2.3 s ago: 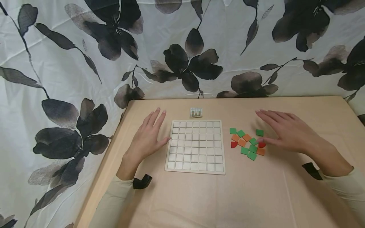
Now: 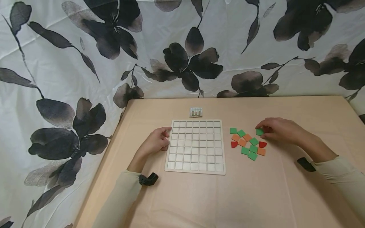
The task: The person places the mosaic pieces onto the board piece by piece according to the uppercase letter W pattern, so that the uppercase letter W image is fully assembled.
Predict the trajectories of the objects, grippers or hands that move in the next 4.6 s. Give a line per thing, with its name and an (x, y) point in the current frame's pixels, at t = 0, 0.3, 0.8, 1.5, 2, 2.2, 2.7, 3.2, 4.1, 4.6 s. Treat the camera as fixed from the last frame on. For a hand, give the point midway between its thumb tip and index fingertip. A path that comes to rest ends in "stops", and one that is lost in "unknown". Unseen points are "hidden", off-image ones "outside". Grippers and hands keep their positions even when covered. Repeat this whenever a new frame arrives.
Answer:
green square tile: (259, 132) (259, 132) (258, 133) (258, 133) (258, 134) (258, 134) (258, 134) (256, 131) (239, 129) (230, 131)
right hand: (260, 134) (260, 134) (260, 134) (258, 135) (258, 137) (258, 136) (259, 136) (256, 134) (240, 131) (230, 134)

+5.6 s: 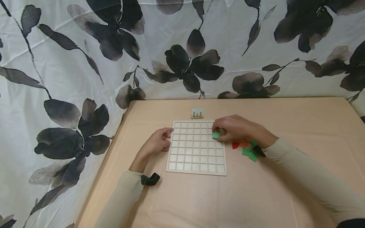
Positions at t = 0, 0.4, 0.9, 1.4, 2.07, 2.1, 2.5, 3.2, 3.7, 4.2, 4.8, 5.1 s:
right hand: (215, 137) (212, 137) (211, 137) (217, 136) (232, 139) (232, 139) (236, 141) (238, 140) (239, 140) (238, 140) (239, 139) (239, 137)

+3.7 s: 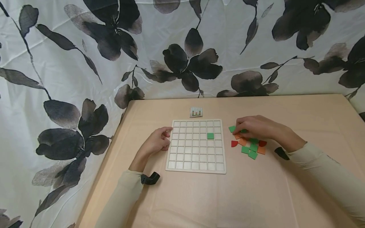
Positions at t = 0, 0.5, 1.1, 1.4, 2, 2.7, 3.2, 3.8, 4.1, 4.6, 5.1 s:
orange square tile: (237, 136) (237, 136) (237, 135) (237, 134) (236, 132) (227, 133) (222, 134) (216, 136) (215, 138) (212, 141) (211, 143)
right hand: (237, 138) (237, 139) (238, 138) (238, 136) (235, 133) (227, 134) (221, 135) (216, 137) (214, 139) (211, 142) (211, 143)

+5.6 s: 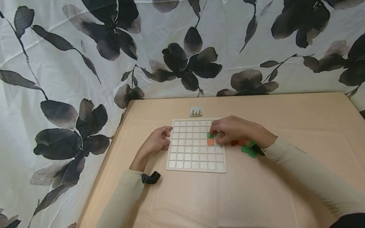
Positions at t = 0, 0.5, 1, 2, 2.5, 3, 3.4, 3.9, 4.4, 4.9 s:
right hand: (214, 139) (225, 134) (232, 131) (234, 129) (234, 128) (234, 128) (234, 127) (234, 128) (234, 129) (232, 132)

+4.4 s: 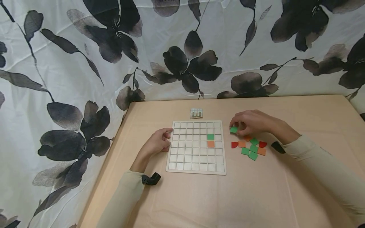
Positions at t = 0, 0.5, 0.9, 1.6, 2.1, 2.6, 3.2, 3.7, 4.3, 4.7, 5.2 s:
green square tile: (234, 130) (231, 133) (228, 136) (221, 140) (217, 144) (214, 148) (212, 150) stops
right hand: (234, 131) (232, 134) (228, 137) (222, 141) (217, 146) (213, 149) (212, 151) (212, 151) (220, 146) (230, 146) (232, 147)

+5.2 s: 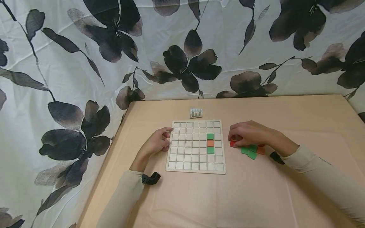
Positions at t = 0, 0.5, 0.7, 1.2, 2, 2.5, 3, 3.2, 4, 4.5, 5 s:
red quarter-circle tile: (233, 144) (233, 144) (232, 144) (232, 143) (231, 142) (226, 143) (220, 146) (218, 148) (214, 152) (212, 156) (211, 158)
right hand: (232, 145) (233, 146) (232, 145) (232, 145) (230, 144) (224, 144) (219, 148) (217, 149) (213, 154) (211, 157) (210, 157)

